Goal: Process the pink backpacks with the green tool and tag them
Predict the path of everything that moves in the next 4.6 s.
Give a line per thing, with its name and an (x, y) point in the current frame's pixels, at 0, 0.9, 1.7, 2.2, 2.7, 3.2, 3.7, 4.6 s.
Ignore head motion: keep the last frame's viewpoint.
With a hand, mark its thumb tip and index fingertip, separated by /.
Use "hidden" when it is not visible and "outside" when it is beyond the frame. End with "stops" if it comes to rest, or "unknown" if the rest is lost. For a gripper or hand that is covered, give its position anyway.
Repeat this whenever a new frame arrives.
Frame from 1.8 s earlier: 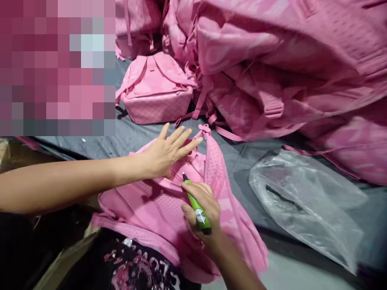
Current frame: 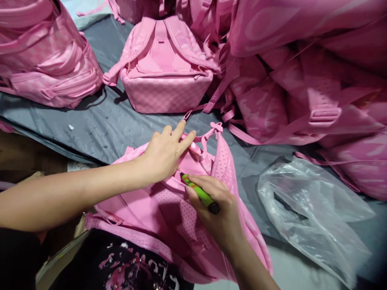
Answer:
green pen-shaped tool: (200, 193) (206, 196) (193, 191) (194, 191) (179, 199) (227, 223) (203, 164) (193, 153)
pink camouflage backpack: (175, 209) (180, 214) (182, 211) (187, 211) (178, 207) (171, 206) (164, 199) (165, 191)
left hand: (180, 161)/(193, 132) (179, 163)/(193, 133) (163, 171)/(195, 131) (158, 157)/(188, 127) (155, 157)/(165, 115) (151, 156)/(162, 116) (151, 154)/(161, 115) (141, 169)/(143, 160)
right hand: (190, 189)/(186, 180) (193, 191)/(189, 182) (184, 188)/(180, 178) (185, 189)/(180, 177) (172, 195)/(166, 184) (205, 196)/(197, 184) (174, 170)/(164, 164) (165, 160)/(162, 159)

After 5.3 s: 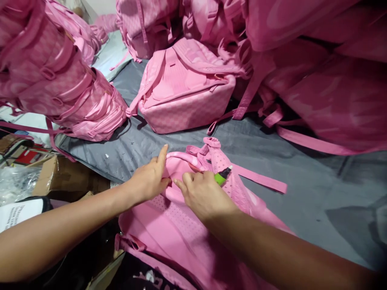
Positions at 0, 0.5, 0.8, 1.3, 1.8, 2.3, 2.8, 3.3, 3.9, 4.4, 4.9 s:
green pen-shaped tool: (220, 178) (218, 178) (218, 179) (216, 177) (217, 230) (184, 208) (176, 198) (177, 198) (181, 204) (180, 203) (177, 200)
pink camouflage backpack: (190, 226) (194, 226) (196, 225) (193, 225) (194, 226) (189, 227) (182, 229) (186, 234) stops
left hand: (166, 178)/(164, 145) (169, 178)/(158, 146) (167, 179)/(161, 152) (166, 183)/(155, 149) (163, 182)/(158, 147) (162, 181)/(161, 149) (161, 179)/(162, 151) stops
right hand: (187, 187)/(184, 185) (188, 189)/(187, 187) (189, 190)/(187, 189) (191, 190)/(187, 190) (197, 207)/(198, 183) (170, 207)/(168, 195) (167, 196)/(166, 187) (168, 197)/(167, 189) (171, 197)/(170, 189) (169, 197)/(167, 190) (166, 197)/(166, 189)

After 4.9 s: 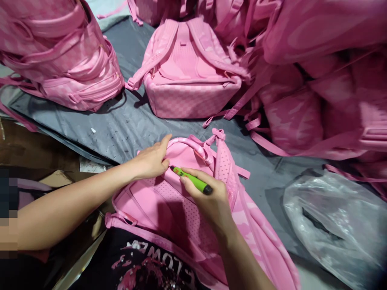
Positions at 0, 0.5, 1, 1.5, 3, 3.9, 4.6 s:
green pen-shaped tool: (192, 180) (199, 180) hidden hidden (314, 228) outside (223, 197)
pink camouflage backpack: (190, 209) (171, 202) (194, 219) (194, 212) (191, 231) (207, 283) (187, 241)
small black and pink tag: hidden hidden hidden hidden hidden (260, 255) (201, 186)
left hand: (168, 160)/(172, 135) (169, 155)/(167, 131) (205, 200)/(202, 187) (200, 197)/(199, 184) (201, 200)/(197, 190) (244, 254)/(258, 259) (164, 188)/(149, 157)
right hand: (181, 177)/(178, 169) (195, 180)/(188, 173) unknown

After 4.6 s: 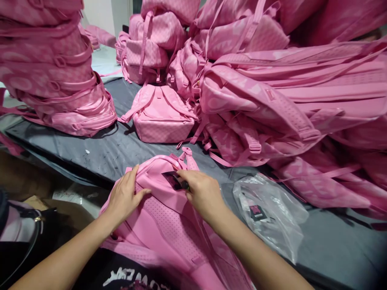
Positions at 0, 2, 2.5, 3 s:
green pen-shaped tool: (184, 184) (150, 173) (175, 174) (214, 189)
pink camouflage backpack: (166, 222) (166, 209) (173, 189) (179, 226)
right hand: (188, 182)/(178, 177) (148, 177)/(145, 170) (146, 179)/(145, 180) (189, 196)/(188, 197)

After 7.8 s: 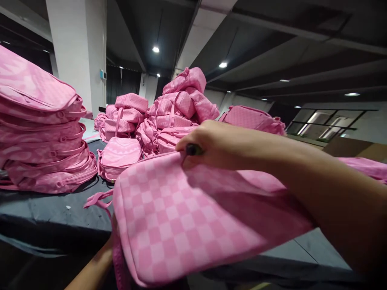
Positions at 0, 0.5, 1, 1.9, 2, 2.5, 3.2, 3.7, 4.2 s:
green pen-shaped tool: (193, 150) (231, 245) (205, 251) (197, 239) (191, 239) (185, 252) (194, 208) (191, 217) (189, 214)
pink backpack with checkered base: (203, 213) (153, 218) (163, 222) (163, 242) (158, 244) (152, 237) (154, 223) (153, 213) (154, 217)
right hand: (191, 160)/(190, 159) (214, 228)/(216, 227) (198, 226)/(197, 223) (193, 237)/(196, 233) (191, 237)/(195, 232) (187, 245)/(189, 232) (198, 205)/(189, 206) (182, 211)/(182, 216) (180, 209)/(181, 215)

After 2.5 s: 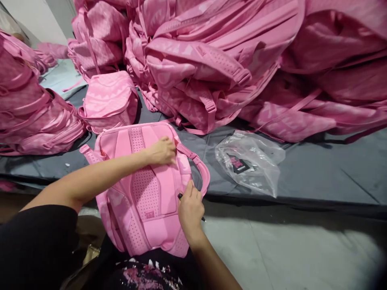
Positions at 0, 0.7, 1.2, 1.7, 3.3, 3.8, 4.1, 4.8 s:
green pen-shaped tool: (183, 199) (195, 161) (191, 169) (188, 166) hidden (188, 165) (188, 167) (218, 184)
pink backpack with checkered base: (145, 189) (143, 179) (139, 170) (140, 174) (141, 170) (138, 180) (138, 175) (134, 202)
left hand: (175, 160)/(168, 153) (167, 163)/(166, 160) (166, 162)/(164, 165) (166, 161)/(163, 165) (162, 157)/(164, 165) (163, 162)/(161, 165) (166, 161)/(162, 164) (166, 203)/(151, 193)
right hand: (185, 193)/(190, 180) (199, 158)/(189, 156) (179, 164)/(179, 168) (177, 161)/(178, 166) unknown

